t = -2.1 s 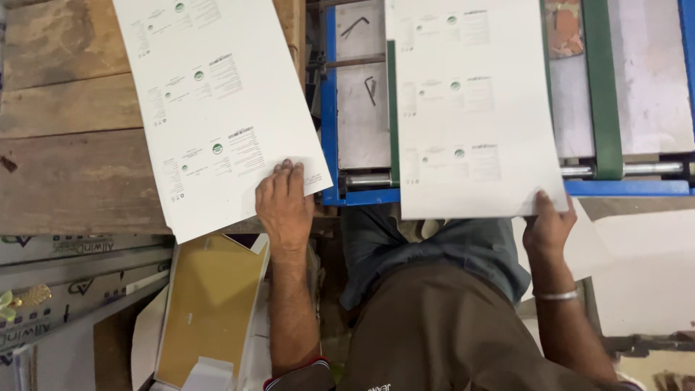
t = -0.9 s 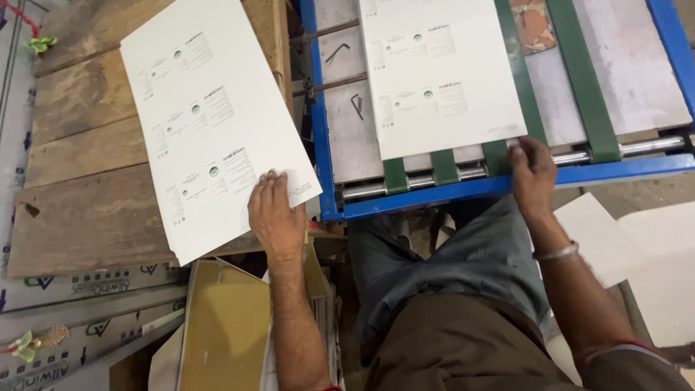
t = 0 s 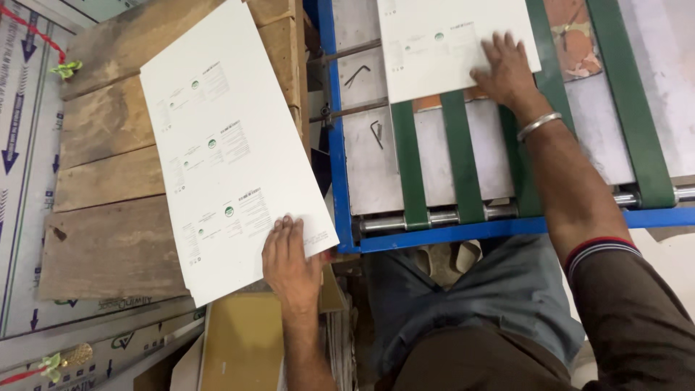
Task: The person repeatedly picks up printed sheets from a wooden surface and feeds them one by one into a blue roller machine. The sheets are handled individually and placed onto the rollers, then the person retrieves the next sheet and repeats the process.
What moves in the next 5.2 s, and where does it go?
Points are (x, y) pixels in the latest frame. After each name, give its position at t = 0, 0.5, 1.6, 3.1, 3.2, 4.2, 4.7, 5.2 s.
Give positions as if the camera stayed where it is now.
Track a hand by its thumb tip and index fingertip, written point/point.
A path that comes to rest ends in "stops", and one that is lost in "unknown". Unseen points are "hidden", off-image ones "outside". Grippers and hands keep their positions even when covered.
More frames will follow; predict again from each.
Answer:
white printed sheet: (230, 147) (270, 154) (467, 52) (392, 36) hidden hidden hidden hidden
white printed sheet: hidden (189, 168) (189, 168) (450, 141) (452, 143) (445, 83) stops
white printed sheet: hidden hidden hidden (216, 153) (216, 153) (221, 162) (399, 107) (474, 132)
left hand: (313, 243)/(297, 220) (345, 246)/(336, 212) (307, 248)/(296, 227) (311, 239)/(295, 223) (309, 238)/(294, 221) (290, 235)/(280, 212) (328, 238)/(301, 215) (310, 239)/(295, 219)
right hand: (472, 72)/(485, 39) (397, 244)/(369, 223) (539, 120)/(539, 120) (554, 227)/(557, 214) (548, 228)/(551, 215) (461, 216)/(445, 203) (522, 174)/(527, 160) (567, 222)/(569, 206)

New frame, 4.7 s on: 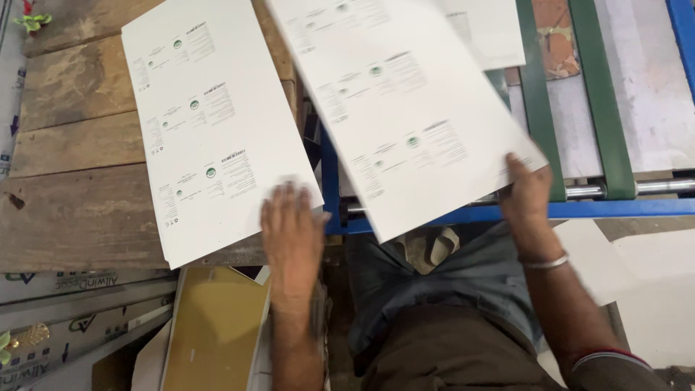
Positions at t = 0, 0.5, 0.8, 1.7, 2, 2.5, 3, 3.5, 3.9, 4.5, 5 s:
white printed sheet: (400, 87) (470, 112) (465, 115) (461, 39) (461, 39) (461, 39) (461, 39) hidden hidden hidden hidden
white printed sheet: (213, 114) (213, 114) (213, 114) (226, 126) (332, 99) (480, 87) (465, 127) (457, 72) (461, 39) stops
white printed sheet: hidden hidden hidden hidden (210, 122) (210, 122) (210, 122) (210, 122) (222, 125) (416, 78) (470, 123)
left hand: (328, 212)/(302, 189) (309, 215)/(295, 193) (300, 219)/(294, 199) (288, 218)/(278, 189) (415, 236)/(395, 201) (303, 207)/(297, 191) (301, 215)/(295, 198) (302, 213)/(293, 196) (275, 209)/(269, 186) (319, 207)/(297, 184) (309, 205)/(291, 183)
right hand: (511, 157)/(515, 145) (550, 204)/(551, 189) (539, 211)/(543, 197) (451, 201)/(434, 190) (433, 188)/(430, 179) (557, 170)/(566, 153) (542, 230)/(549, 215) (520, 166)/(509, 162) (461, 199)/(446, 191) (526, 155)/(535, 139) (552, 220)/(553, 208)

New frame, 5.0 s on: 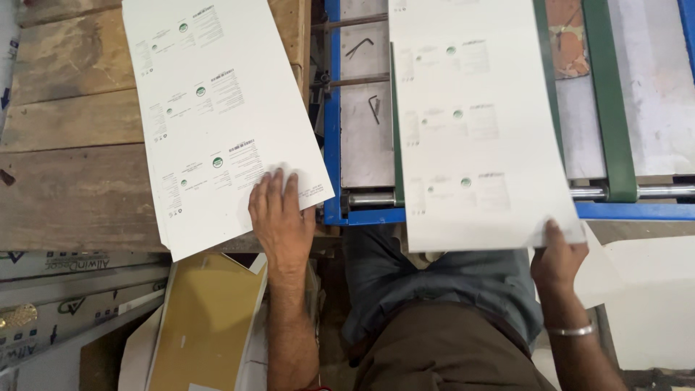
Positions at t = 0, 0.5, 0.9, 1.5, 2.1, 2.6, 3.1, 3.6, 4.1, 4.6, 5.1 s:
white printed sheet: (478, 122) (473, 105) (461, 59) (461, 59) (461, 59) (461, 59) hidden hidden hidden hidden hidden
white printed sheet: (219, 101) (219, 101) (219, 101) (319, 104) (484, 98) (471, 122) (474, 75) (493, 37) stops
white printed sheet: hidden hidden hidden (215, 104) (215, 104) (215, 104) (215, 104) (229, 114) (390, 98) (482, 119) (472, 107)
left hand: (309, 200)/(292, 177) (305, 205)/(294, 184) (302, 206)/(292, 187) (400, 220)/(380, 183) (296, 176)/(284, 159) (306, 205)/(299, 182) (309, 215)/(298, 189) (294, 209)/(291, 184) (339, 211)/(310, 180) (302, 208)/(298, 190) (306, 204)/(299, 185)
right hand: (551, 222)/(552, 210) (533, 197)/(540, 183) (503, 187)/(492, 182) (437, 178)/(435, 159) (560, 193)/(573, 176) (533, 225)/(531, 220) (524, 175)/(512, 172) (458, 203)/(442, 192) (510, 167)/(513, 152) (560, 215)/(564, 201) (539, 198)/(543, 186)

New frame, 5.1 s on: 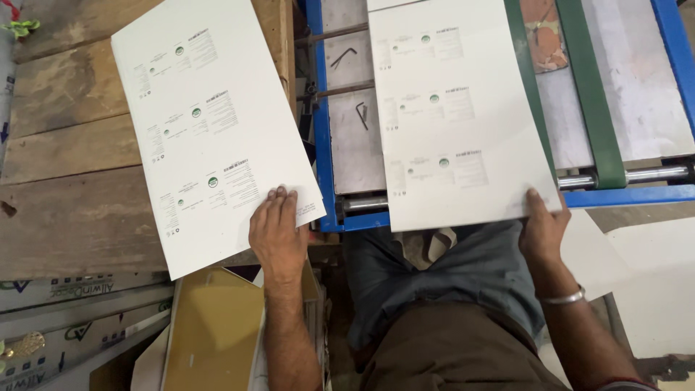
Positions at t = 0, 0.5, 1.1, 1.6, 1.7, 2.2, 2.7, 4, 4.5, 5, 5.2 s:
white printed sheet: (456, 106) (449, 50) (449, 50) (449, 50) (449, 50) (449, 50) hidden hidden hidden hidden hidden
white printed sheet: (213, 121) (213, 121) (318, 108) (472, 87) (469, 105) (461, 123) (451, 61) (451, 61) (451, 61) hidden hidden
white printed sheet: hidden hidden (180, 128) (180, 128) (180, 128) (180, 128) (180, 128) (471, 100) (462, 124) (448, 51) (448, 51)
left hand: (300, 210)/(292, 192) (304, 218)/(290, 195) (420, 238)/(397, 199) (300, 209)/(291, 190) (299, 211)/(293, 192) (294, 210)/(289, 190) (295, 212)/(290, 191) (302, 205)/(297, 189) (289, 212)/(288, 193) (296, 212)/(290, 194) (293, 223)/(286, 196)
right hand: (531, 192)/(535, 180) (509, 184)/(499, 176) (427, 198)/(418, 188) (547, 175)/(561, 156) (547, 196)/(555, 178) (532, 215)/(538, 202) (505, 182)/(491, 182) (554, 190)/(558, 177) (531, 218)/(536, 206) (510, 182)/(498, 178) (493, 195)/(480, 188)

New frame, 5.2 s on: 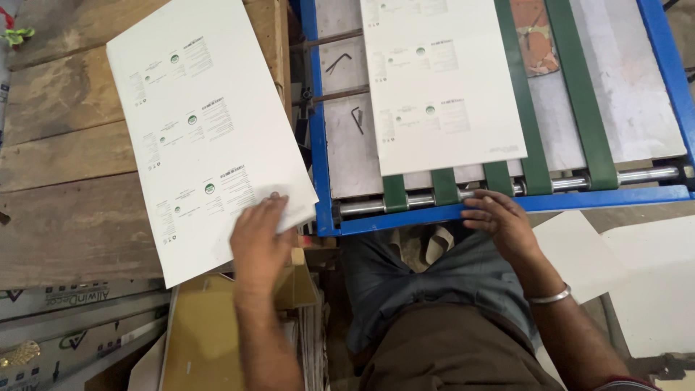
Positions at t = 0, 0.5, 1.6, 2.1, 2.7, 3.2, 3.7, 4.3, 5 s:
white printed sheet: (210, 128) (309, 117) (453, 129) (448, 76) (431, 22) (431, 22) (431, 22) hidden hidden
white printed sheet: hidden (216, 135) (216, 135) (216, 135) (293, 127) (438, 87) (463, 131) (451, 84) (441, 34)
white printed sheet: hidden hidden hidden hidden (208, 123) (208, 123) (208, 123) (208, 123) (293, 124)
left hand: (290, 227)/(284, 201) (416, 243)/(399, 205) (305, 225)/(299, 203) (303, 229)/(297, 205) (409, 234)/(389, 199) (299, 229)/(289, 196) (294, 211)/(292, 189) (301, 217)/(288, 196) (402, 236)/(385, 196)
right hand: (489, 198)/(476, 191) (426, 194)/(418, 183) (528, 220)/(535, 203) (505, 177)/(496, 174) (410, 215)/(396, 200) (542, 162)/(551, 146) (541, 230)/(540, 220) (515, 170)/(507, 168) (409, 217)/(392, 204)

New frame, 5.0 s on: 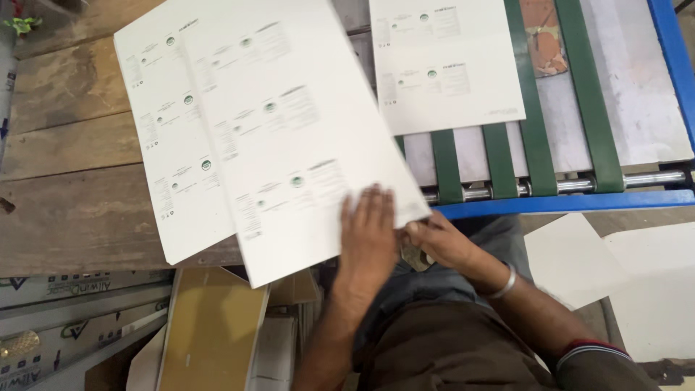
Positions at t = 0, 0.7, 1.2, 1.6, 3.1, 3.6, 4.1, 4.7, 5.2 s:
white printed sheet: (295, 119) (477, 80) (457, 131) (451, 87) (378, 16) (378, 16) hidden hidden hidden
white printed sheet: (168, 125) (168, 125) (168, 125) (168, 125) (470, 83) (460, 120) (446, 70) (422, 40) (422, 40)
white printed sheet: hidden hidden hidden hidden (212, 116) (212, 116) (212, 116) (296, 108) (460, 67)
left hand: (401, 234)/(386, 193) (299, 198)/(295, 184) (296, 203)/(294, 188) (298, 214)/(296, 193) (297, 205)/(293, 188) (295, 208)/(291, 188) (298, 215)/(292, 191) (406, 217)/(397, 187) (294, 196)/(285, 176)
right hand: (409, 216)/(392, 202) (551, 168)/(559, 151) (533, 227)/(535, 215) (520, 167)/(520, 158) (558, 163)/(563, 150) (540, 215)/(541, 206) (510, 170)/(500, 167) (413, 202)/(399, 188) (537, 155)/(548, 140)

